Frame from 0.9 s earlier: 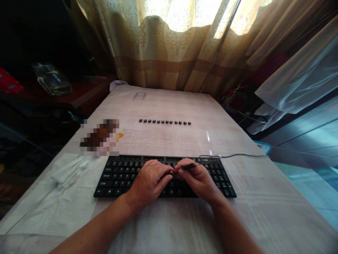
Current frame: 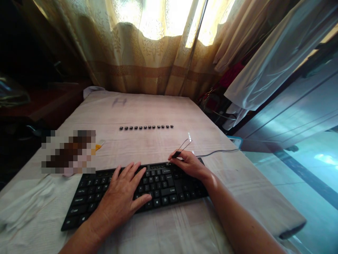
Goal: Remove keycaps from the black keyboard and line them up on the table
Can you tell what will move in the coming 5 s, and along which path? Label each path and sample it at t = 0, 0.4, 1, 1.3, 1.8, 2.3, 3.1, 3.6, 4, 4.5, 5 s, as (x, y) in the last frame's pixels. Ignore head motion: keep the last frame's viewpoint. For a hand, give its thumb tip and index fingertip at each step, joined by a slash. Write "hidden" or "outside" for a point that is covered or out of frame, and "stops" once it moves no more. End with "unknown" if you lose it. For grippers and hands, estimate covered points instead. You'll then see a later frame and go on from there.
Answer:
wire keycap puller with black handle: (176, 155) (170, 157) (168, 156) (172, 155) (173, 155) (173, 155) (180, 151) (181, 154) (177, 159) (179, 160) (167, 174)
black keycap: hidden hidden hidden hidden hidden (169, 166) (171, 161) (169, 165) (165, 170) (159, 168) (152, 164)
right hand: (171, 159)/(169, 162) (167, 162)/(165, 164) (166, 161)/(166, 164) (168, 160)/(167, 163) (167, 160)/(168, 164) (168, 160)/(168, 164) (172, 156)/(171, 158) (172, 159)/(172, 162) (169, 165)/(167, 169) (170, 161)/(166, 159) (167, 168)/(159, 166)

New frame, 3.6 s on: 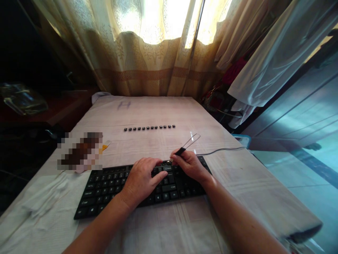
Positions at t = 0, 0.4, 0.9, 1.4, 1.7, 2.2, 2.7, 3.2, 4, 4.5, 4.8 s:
wire keycap puller with black handle: (180, 152) (176, 157) (178, 157) (168, 171) (169, 173) stops
black keycap: (169, 162) (164, 167) (159, 165) (153, 162) (152, 162) (156, 167) (167, 155) (177, 126) stops
left hand: (164, 172)/(162, 165) (167, 169)/(166, 168) (159, 167)/(159, 164) (152, 163)/(152, 161) (153, 165)/(151, 163) (158, 170)/(155, 168) (153, 165)/(154, 163) (140, 158)/(141, 155) (142, 158)/(142, 157) stops
right hand: (172, 156)/(171, 160) (168, 162)/(167, 166) (170, 159)/(166, 157) (168, 166)/(160, 164) (167, 167)/(160, 165) (159, 171)/(155, 165) (170, 157)/(168, 156) (178, 127)/(176, 126) (179, 127)/(178, 126) (183, 128)/(180, 127) (178, 141)/(175, 141)

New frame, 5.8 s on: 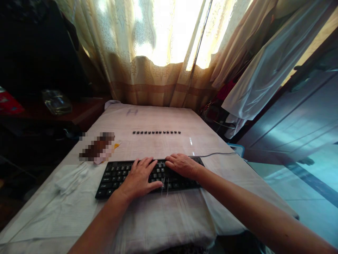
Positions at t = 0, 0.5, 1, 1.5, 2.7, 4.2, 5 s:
wire keycap puller with black handle: (167, 171) (189, 149) (195, 147) (184, 142) (177, 152) (178, 150) (176, 153)
left hand: (160, 182)/(157, 162) (152, 201)/(157, 164) (151, 195)/(156, 163) (152, 154)/(148, 161) (151, 151)/(148, 158) stops
right hand: (169, 167)/(169, 166) (184, 157)/(183, 155) (188, 155)/(190, 151) (178, 149)/(178, 150) (175, 156)/(175, 159) (176, 155)/(175, 156) (174, 158)/(174, 160)

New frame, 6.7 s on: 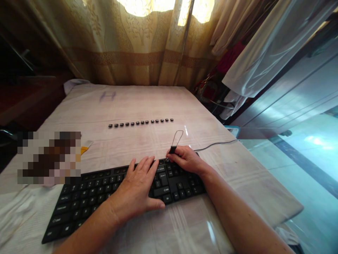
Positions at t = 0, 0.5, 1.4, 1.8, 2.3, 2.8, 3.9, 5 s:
wire keycap puller with black handle: (172, 150) (183, 141) (173, 152) (172, 153) (168, 166) (174, 159) (149, 176) (149, 176)
black keycap: (167, 161) (171, 154) (162, 165) (160, 164) (152, 160) (145, 153) (156, 159) (177, 119)
left hand: (163, 205)/(160, 163) (163, 204)/(161, 163) (160, 169)/(160, 167) (158, 168)/(159, 166) (153, 163)/(153, 162) (149, 156)/(145, 155) (153, 163)/(156, 158) (147, 156)/(149, 155)
right hand: (168, 156)/(169, 160) (173, 148)/(171, 151) (165, 160)/(163, 164) (165, 159)/(161, 160) (158, 166)/(153, 162) (170, 155)/(164, 152) (158, 162)/(153, 156) (178, 120)/(176, 119)

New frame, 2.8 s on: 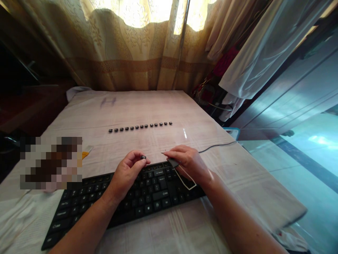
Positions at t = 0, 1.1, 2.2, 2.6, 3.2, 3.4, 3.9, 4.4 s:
wire keycap puller with black handle: (173, 162) (149, 180) stops
black keycap: (144, 157) (154, 163) (175, 123) stops
left hand: (147, 159)/(144, 159) (152, 167)/(154, 162) (146, 160)/(148, 158) (145, 161)/(148, 159) (144, 161)/(148, 159) (145, 161)/(148, 159) (144, 159)/(146, 157) (138, 158)/(139, 154)
right hand: (169, 159)/(162, 156) (156, 166)/(152, 159) (177, 124)/(175, 122) (176, 124)/(174, 122) (176, 124)/(175, 122) (177, 124)/(175, 121) (180, 130)/(176, 126) (151, 185)/(144, 183)

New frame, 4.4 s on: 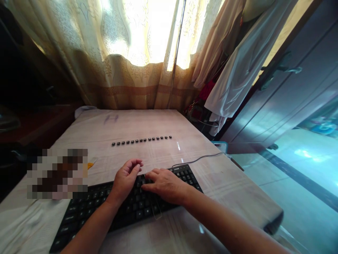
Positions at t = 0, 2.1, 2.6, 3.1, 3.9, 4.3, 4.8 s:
wire keycap puller with black handle: (149, 192) (185, 153) (169, 159) (168, 162) (172, 164) (174, 164) (176, 162)
right hand: (150, 190)/(144, 190) (184, 156)/(184, 154) (167, 165)/(167, 164) (167, 168)/(166, 169) (167, 169)/(168, 170) (168, 167)/(169, 171) (169, 165)/(170, 170)

